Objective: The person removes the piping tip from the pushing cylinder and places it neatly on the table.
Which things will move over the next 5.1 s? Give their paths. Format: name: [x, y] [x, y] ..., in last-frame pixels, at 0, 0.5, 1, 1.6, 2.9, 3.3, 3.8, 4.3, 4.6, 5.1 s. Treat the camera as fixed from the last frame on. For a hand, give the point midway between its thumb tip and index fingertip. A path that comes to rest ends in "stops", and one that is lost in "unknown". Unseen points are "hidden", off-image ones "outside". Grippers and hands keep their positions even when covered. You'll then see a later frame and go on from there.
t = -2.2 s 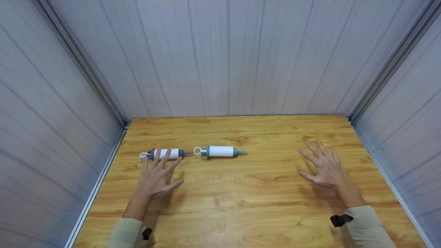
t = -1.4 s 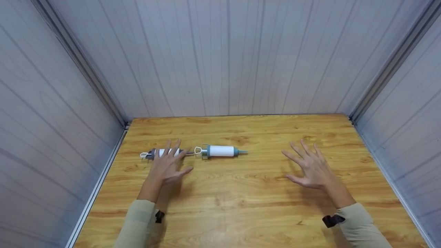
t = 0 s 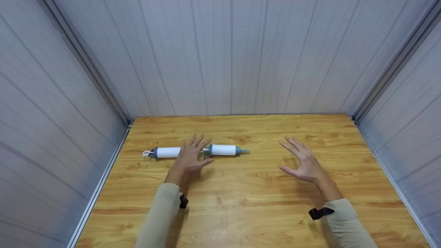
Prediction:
white piping cylinder with teal end: [220, 149] [220, 149] [220, 149] [222, 153] [219, 155] [217, 155] [217, 155] [224, 155] [230, 155] [235, 157]
teal piping tip: [241, 151] [241, 151] [241, 151] [241, 149] [240, 153] [239, 153] [240, 154] [249, 153] [255, 155] [261, 158]
left hand: [209, 148] [217, 152] [217, 152] [215, 154] [211, 155] [209, 155] [209, 155] [216, 155] [221, 155] [226, 157]
right hand: [278, 153] [273, 152] [275, 151] [277, 151] [276, 152] [277, 150] [268, 153] [262, 153] [260, 153] [256, 156]

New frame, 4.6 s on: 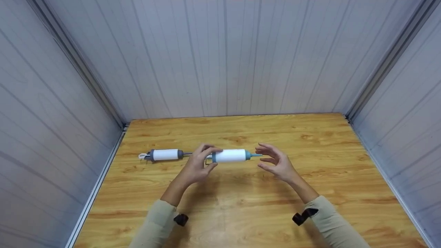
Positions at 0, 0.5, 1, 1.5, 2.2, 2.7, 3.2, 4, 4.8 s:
white piping cylinder with teal end: [227, 156] [232, 157] [233, 158] [234, 159] [235, 161] stops
teal piping tip: [252, 155] [258, 158] [259, 158] [260, 159] stops
left hand: [218, 156] [223, 158] [224, 159] [225, 160] [224, 161] [223, 161] [222, 161] [223, 161] [225, 164]
right hand: [257, 153] [253, 156] stops

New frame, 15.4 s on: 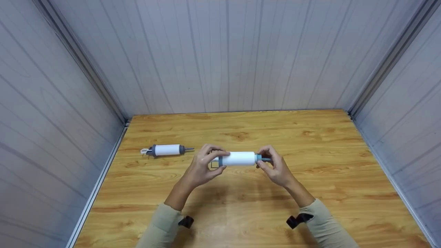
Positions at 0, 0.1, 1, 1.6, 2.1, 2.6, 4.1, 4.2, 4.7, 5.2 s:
white piping cylinder with teal end: [235, 158] [235, 158] [235, 157] [233, 156] [230, 152] [224, 151] [214, 162] stops
left hand: [225, 159] [225, 158] [225, 158] [223, 157] [221, 152] [216, 152] [205, 163] stops

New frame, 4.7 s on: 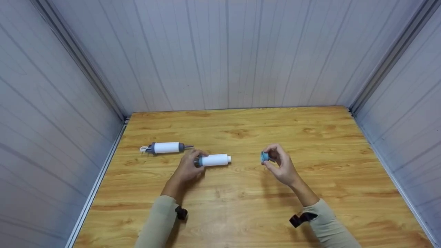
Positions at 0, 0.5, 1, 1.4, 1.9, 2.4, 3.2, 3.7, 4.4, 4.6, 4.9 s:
teal piping tip: [266, 157] [266, 157] [266, 158] [266, 158] [265, 157] [262, 156] [252, 153] [246, 154] [242, 155] stops
left hand: [204, 160] [204, 160] [206, 157] [206, 153] [209, 147] [218, 147] [231, 150] [236, 153] stops
right hand: [261, 156] [261, 156] [261, 156] [261, 157] [259, 156] [256, 154] [247, 152] [241, 152] stops

